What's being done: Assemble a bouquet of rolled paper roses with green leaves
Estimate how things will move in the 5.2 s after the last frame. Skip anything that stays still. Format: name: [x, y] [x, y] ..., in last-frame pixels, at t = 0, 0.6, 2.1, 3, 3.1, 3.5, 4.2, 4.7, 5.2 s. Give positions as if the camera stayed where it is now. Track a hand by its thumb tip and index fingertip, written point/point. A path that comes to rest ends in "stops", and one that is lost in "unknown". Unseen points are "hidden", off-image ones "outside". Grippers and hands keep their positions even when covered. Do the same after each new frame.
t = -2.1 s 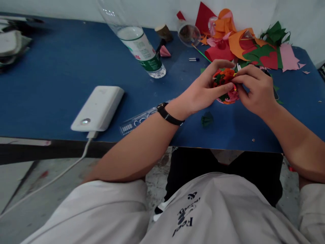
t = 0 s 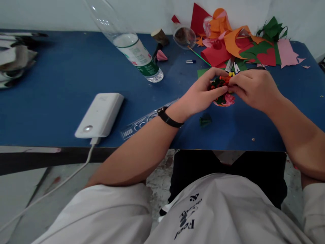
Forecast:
bouquet of rolled paper roses: [223, 91] [221, 82] [221, 80] [219, 78] [217, 77] [215, 75] [211, 72] [210, 74] [210, 76]
dark green paper rose: [205, 121] [205, 121] [205, 121] [205, 121] [205, 121] [205, 121] [218, 114] [216, 119] [226, 82]
left hand: [230, 89]/[227, 79] [223, 79]/[218, 69] [220, 84]/[221, 64] [223, 77]/[219, 65] [220, 75]/[217, 63] [219, 70]/[214, 61] [213, 64]/[209, 56] [214, 62]/[209, 61] [218, 68]/[211, 63]

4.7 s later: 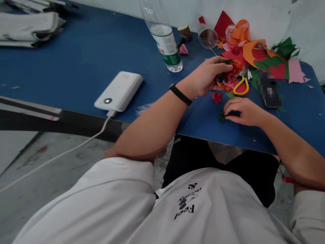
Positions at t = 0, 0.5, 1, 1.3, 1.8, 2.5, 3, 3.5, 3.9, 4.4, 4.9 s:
bouquet of rolled paper roses: [228, 76] [227, 78] [231, 89] [232, 89] [235, 87] [235, 87] [235, 88] [235, 89] [235, 89] [235, 88] [233, 91]
dark green paper rose: [223, 117] [241, 85] [236, 93] [237, 93] [239, 92] [241, 90] [243, 89] [242, 91] [242, 90] [241, 90] [238, 91]
left hand: [234, 66]/[230, 64] [236, 72]/[231, 67] [240, 89]/[237, 80] [238, 90]/[238, 80] [239, 89]/[237, 77] [242, 87]/[240, 80] [244, 90]/[242, 80] [244, 88]/[240, 81] [244, 88]/[240, 80] [244, 87]/[243, 80] [242, 82]/[237, 88]
right hand: [225, 117]/[225, 118] [246, 86]/[241, 84] [239, 92]/[237, 88] [240, 92]/[239, 83] [246, 93]/[241, 85] [244, 84]/[244, 82] [244, 83]/[250, 76] [246, 86]/[240, 87] [246, 85]/[246, 85] [244, 80]/[245, 79] [244, 87]/[243, 86]

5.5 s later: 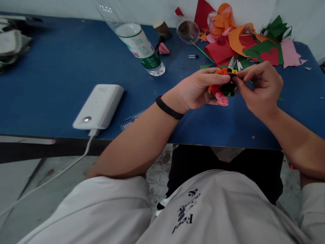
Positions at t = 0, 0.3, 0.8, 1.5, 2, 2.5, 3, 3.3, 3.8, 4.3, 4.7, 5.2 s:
bouquet of rolled paper roses: [222, 87] [221, 86] [222, 86] [221, 86] [221, 88] [219, 97] [219, 97] [219, 97] [217, 88] [222, 81] [221, 81] [220, 86]
dark green paper rose: [229, 87] [228, 85] [229, 88] [229, 87] [227, 89] [225, 101] [225, 101] [226, 101] [227, 79] [232, 78] [231, 80] [228, 88]
left hand: [231, 77]/[230, 77] [231, 77]/[230, 77] [235, 76]/[224, 77] [235, 77]/[224, 78] [230, 83]/[223, 84] unknown
right hand: [234, 82]/[238, 80] [235, 83]/[236, 74] [236, 83]/[231, 74] [230, 82]/[228, 82] [226, 91]/[231, 86] [223, 94]/[232, 93] [223, 98]/[227, 93] [224, 102]/[226, 98] [229, 89]/[233, 76] [238, 82]/[233, 78] [231, 93]/[225, 86] [228, 92]/[225, 87]

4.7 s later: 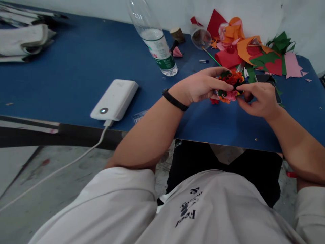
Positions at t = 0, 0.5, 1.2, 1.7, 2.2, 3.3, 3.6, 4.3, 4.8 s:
dark green paper rose: [239, 85] [235, 93] [237, 90] [239, 89] hidden [241, 77] [243, 78] [241, 77] [240, 79]
left hand: [232, 89]/[234, 75] [232, 102]/[238, 79] [233, 96]/[234, 80] [233, 91]/[233, 79] [233, 95]/[232, 81] [237, 88]/[237, 76] [236, 92]/[237, 81] [238, 92]/[237, 81] [237, 96]/[237, 84]
right hand: [238, 97]/[233, 90] [235, 96]/[232, 91] [234, 98]/[232, 97] [235, 95]/[232, 88] [236, 90]/[230, 91] [241, 86]/[239, 78] [239, 85]/[237, 83] [237, 93]/[235, 88] [235, 88]/[236, 93]

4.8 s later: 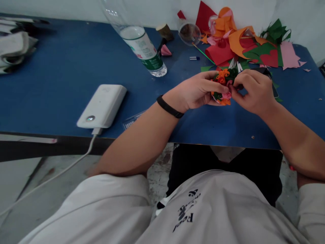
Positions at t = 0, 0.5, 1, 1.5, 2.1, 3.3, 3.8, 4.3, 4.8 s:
dark green paper rose: [232, 74] [231, 73] [233, 71] [232, 72] [228, 72] [226, 73] [225, 74] [224, 72] [222, 71]
left hand: [229, 93]/[229, 80] [228, 90]/[230, 76] [232, 84]/[228, 76] [234, 72]/[229, 76] [233, 76]/[231, 79] [233, 79]/[231, 85] [234, 84]/[231, 83] [232, 79]/[231, 83] [235, 73]/[230, 81]
right hand: [227, 85]/[229, 90] [227, 84]/[224, 87] [234, 84]/[233, 89] [226, 84]/[226, 84] [228, 85]/[225, 83] [226, 89]/[229, 81] [230, 89]/[228, 86] [234, 87]/[229, 79] [235, 83]/[226, 76]

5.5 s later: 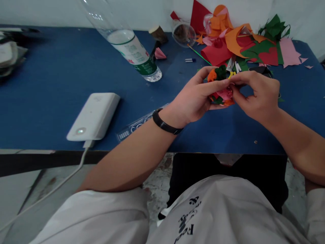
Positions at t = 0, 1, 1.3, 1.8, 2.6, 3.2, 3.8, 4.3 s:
bouquet of rolled paper roses: [221, 87] [221, 91] [221, 91] [222, 89] [223, 86] [223, 83] [223, 77] [221, 76]
dark green paper rose: [221, 73] [225, 76] [225, 76] [227, 76] [232, 80] [237, 82] [235, 85] [231, 86]
left hand: [233, 81]/[220, 72] [233, 84]/[224, 80] [232, 83]/[226, 78] [232, 91]/[226, 77] [234, 97]/[227, 74] [232, 92]/[220, 73] [223, 65]/[217, 60] [215, 52]/[219, 62]
right hand: [229, 87]/[225, 83] [231, 89]/[230, 91] [232, 90]/[231, 94] [226, 88]/[228, 90] [234, 72]/[231, 73] [231, 79]/[230, 72] [235, 73]/[236, 75] [235, 75]/[235, 70]

